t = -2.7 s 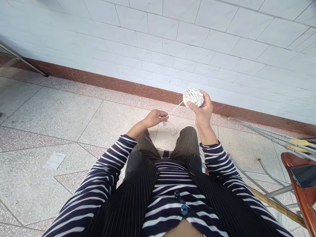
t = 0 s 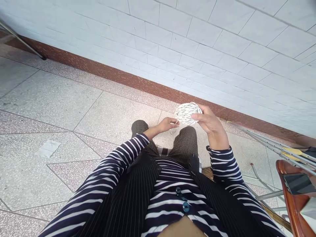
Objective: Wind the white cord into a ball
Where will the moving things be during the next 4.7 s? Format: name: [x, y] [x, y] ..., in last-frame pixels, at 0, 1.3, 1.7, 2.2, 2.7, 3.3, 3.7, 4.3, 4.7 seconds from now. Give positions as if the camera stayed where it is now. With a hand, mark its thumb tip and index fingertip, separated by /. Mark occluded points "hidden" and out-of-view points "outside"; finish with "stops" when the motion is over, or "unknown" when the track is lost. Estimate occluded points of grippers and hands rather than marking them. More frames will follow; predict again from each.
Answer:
ball of white cord: [188, 113] [219, 115] [188, 119] [193, 112] [193, 107] [182, 117] [191, 100] [178, 120] [179, 116]
left hand: [180, 126]/[179, 125] [155, 113]/[158, 110] [187, 121]/[192, 111] [183, 116]/[181, 121] [181, 122]/[177, 124] [177, 109]/[178, 111] [173, 113]/[171, 118] [177, 113]/[175, 117] [173, 114]/[174, 117]
right hand: [189, 116]/[185, 108] [223, 120]/[216, 104] [187, 127]/[188, 113] [193, 118]/[196, 107] [188, 112]/[195, 103] [185, 122]/[182, 110] [190, 103]/[195, 95] [179, 124]/[177, 116] [181, 122]/[182, 109]

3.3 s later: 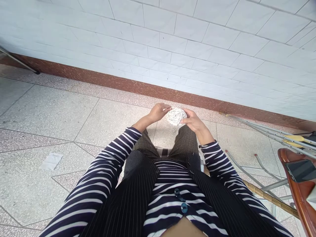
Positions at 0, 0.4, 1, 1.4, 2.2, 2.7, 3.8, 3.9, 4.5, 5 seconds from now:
ball of white cord: [176, 117] [184, 98] [173, 120] [174, 116] [177, 117] [177, 118] [192, 96] [194, 93] [211, 89] [219, 89]
left hand: [171, 109]/[172, 111] [168, 113]/[167, 118] [171, 113]/[170, 117] [168, 114]/[169, 117] [172, 116]/[170, 120] [171, 110]/[172, 112] [167, 112]/[167, 115] [167, 111]/[167, 113] [157, 110]/[158, 111] [152, 111]/[154, 109]
right hand: [179, 122]/[176, 110] [181, 102]/[186, 93] [174, 124]/[172, 116] [175, 122]/[175, 108] [174, 121]/[176, 113] [181, 120]/[177, 112] [196, 98]/[190, 88] [198, 96]/[192, 86] [214, 93]/[207, 82] [221, 94]/[219, 76]

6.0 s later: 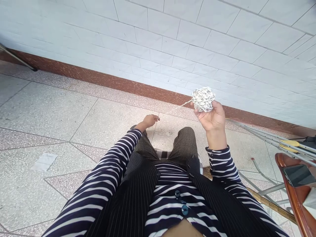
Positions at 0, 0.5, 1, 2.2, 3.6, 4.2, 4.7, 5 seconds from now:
ball of white cord: [203, 99] [186, 109] [184, 116] [190, 111] [185, 114] [198, 110] [203, 108] [201, 110]
left hand: [157, 120]/[159, 122] [170, 115]/[171, 107] [174, 137]/[172, 140] [169, 129]/[169, 131] [159, 120]/[161, 122] [152, 115]/[156, 114] [144, 119]/[146, 121] [148, 118]/[150, 113]
right hand: [209, 103]/[205, 94] [189, 112]/[189, 103] [181, 120]/[186, 111] [190, 113]/[194, 106] [189, 119]/[186, 107] [204, 117]/[202, 103] [208, 113]/[207, 99] [201, 114]/[199, 97]

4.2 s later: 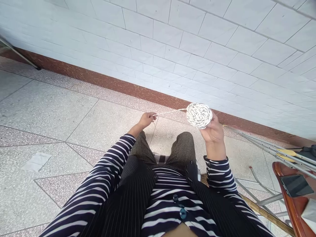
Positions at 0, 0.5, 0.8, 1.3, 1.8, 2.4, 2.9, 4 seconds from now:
ball of white cord: [199, 115] [203, 114] [201, 115] [192, 112] [186, 118] [178, 130] [188, 115] [178, 121]
left hand: [153, 118]/[157, 117] [145, 122]/[147, 123] [148, 121]/[151, 116] [168, 128]/[167, 133] unknown
right hand: [205, 122]/[203, 109] [208, 118]/[208, 104] [202, 119]/[200, 103] [192, 116]/[194, 105] [183, 122]/[188, 113] [183, 135]/[178, 117] [190, 118]/[192, 109] [180, 129]/[182, 111]

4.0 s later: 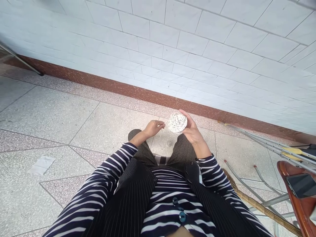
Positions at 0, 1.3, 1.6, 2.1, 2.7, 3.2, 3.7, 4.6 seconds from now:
ball of white cord: [178, 122] [178, 128] [179, 126] [205, 119] [180, 122] [205, 115] [177, 124] [171, 137]
left hand: [164, 125]/[164, 129] [169, 128]/[171, 129] [163, 125]/[166, 125] [144, 119]/[146, 120] [175, 129]/[174, 132] [158, 127]/[158, 130] [179, 129]/[179, 124] [168, 126]/[167, 132]
right hand: [179, 131]/[180, 112] [181, 134]/[177, 118] [182, 133]/[179, 117] [207, 122]/[199, 107] [183, 128]/[180, 115] [206, 122]/[206, 102] [179, 131]/[176, 115] [173, 141]/[170, 130]

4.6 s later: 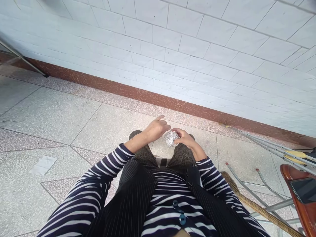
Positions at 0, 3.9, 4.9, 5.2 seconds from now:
ball of white cord: [172, 138] [173, 139] [184, 124] [174, 136]
right hand: [173, 143]/[171, 132] [178, 145]/[176, 131] [181, 131]/[185, 119] [178, 143]/[175, 130]

